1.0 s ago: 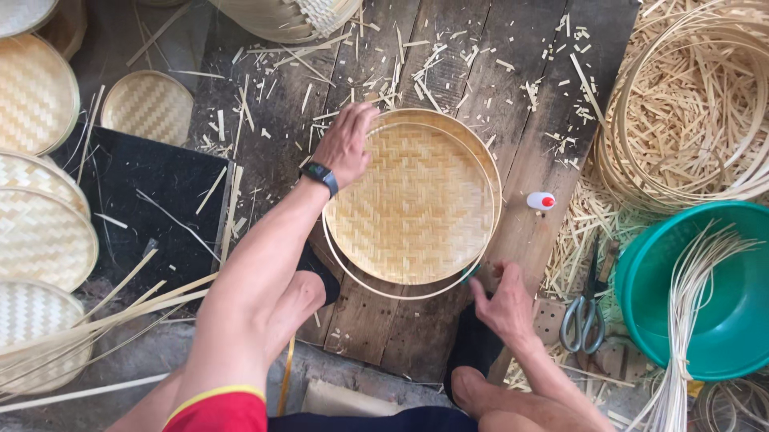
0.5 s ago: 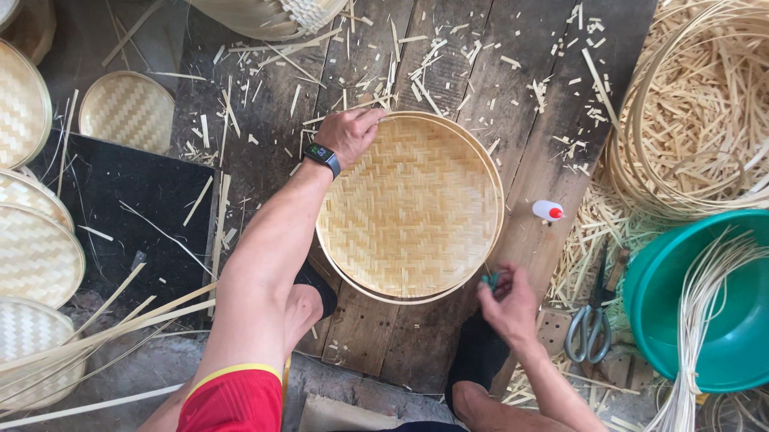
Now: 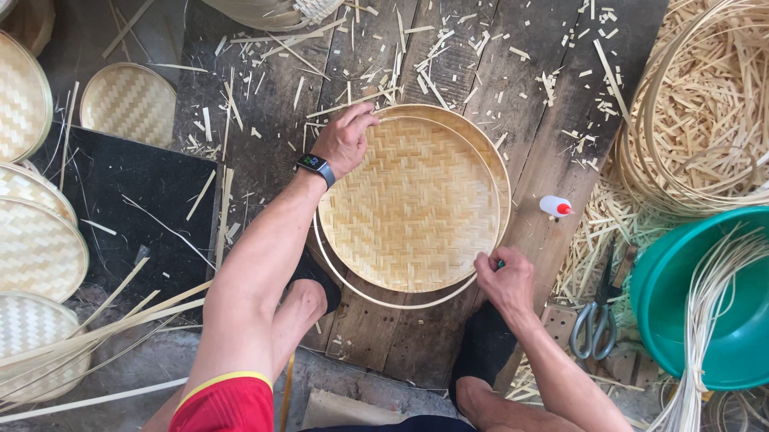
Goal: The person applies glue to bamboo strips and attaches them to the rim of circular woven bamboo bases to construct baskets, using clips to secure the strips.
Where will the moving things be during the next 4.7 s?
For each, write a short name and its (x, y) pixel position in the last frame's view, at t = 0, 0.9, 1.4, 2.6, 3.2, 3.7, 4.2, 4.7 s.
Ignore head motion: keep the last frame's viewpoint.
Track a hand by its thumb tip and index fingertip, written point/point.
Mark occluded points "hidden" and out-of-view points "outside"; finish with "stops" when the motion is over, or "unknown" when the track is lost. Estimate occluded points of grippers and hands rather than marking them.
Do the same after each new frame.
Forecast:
round woven bamboo tray: (413, 198) (413, 198) (413, 198) (424, 198) (422, 190) (422, 178) (425, 171) (419, 174)
thin bamboo hoop: (407, 212) (413, 205) (413, 203) (420, 197) (423, 199) (420, 188) (420, 181) (413, 182)
small green clip: (499, 264) (491, 282) (490, 272) (435, 105) (435, 105) (435, 105) (399, 93) (348, 118)
left hand: (357, 132)/(373, 121) (393, 114)/(403, 109) (394, 114)/(404, 108) (397, 164)/(395, 137) (379, 284)/(364, 269) (379, 282)/(362, 266) (390, 282)/(378, 264) (385, 270)/(373, 267)
right hand: (481, 254)/(493, 271) (472, 267)/(486, 285) (468, 265)/(481, 273) (446, 282)/(446, 258) (453, 292)/(454, 286) (449, 280)/(452, 275) (443, 287)/(426, 277) (440, 276)/(436, 270)

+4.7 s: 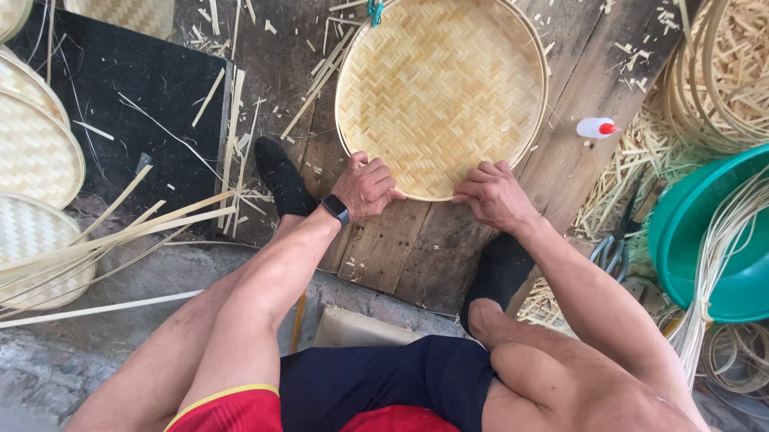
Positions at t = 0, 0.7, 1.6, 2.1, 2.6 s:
round woven bamboo tray: (441, 95) (447, 92) (459, 137) (447, 146) (451, 145)
thin bamboo hoop: (441, 96) (448, 95) (455, 140) (443, 142) (448, 140)
small green clip: (375, 12) (380, 8) (377, 80) (368, 86) (368, 86)
left hand: (402, 193)/(389, 189) (408, 202)/(393, 191) (410, 230)/(395, 205) stops
right hand: (459, 201)/(456, 195) (461, 200)/(449, 195) (481, 229)/(480, 224) (491, 40)/(491, 29) (453, 37)/(452, 30)

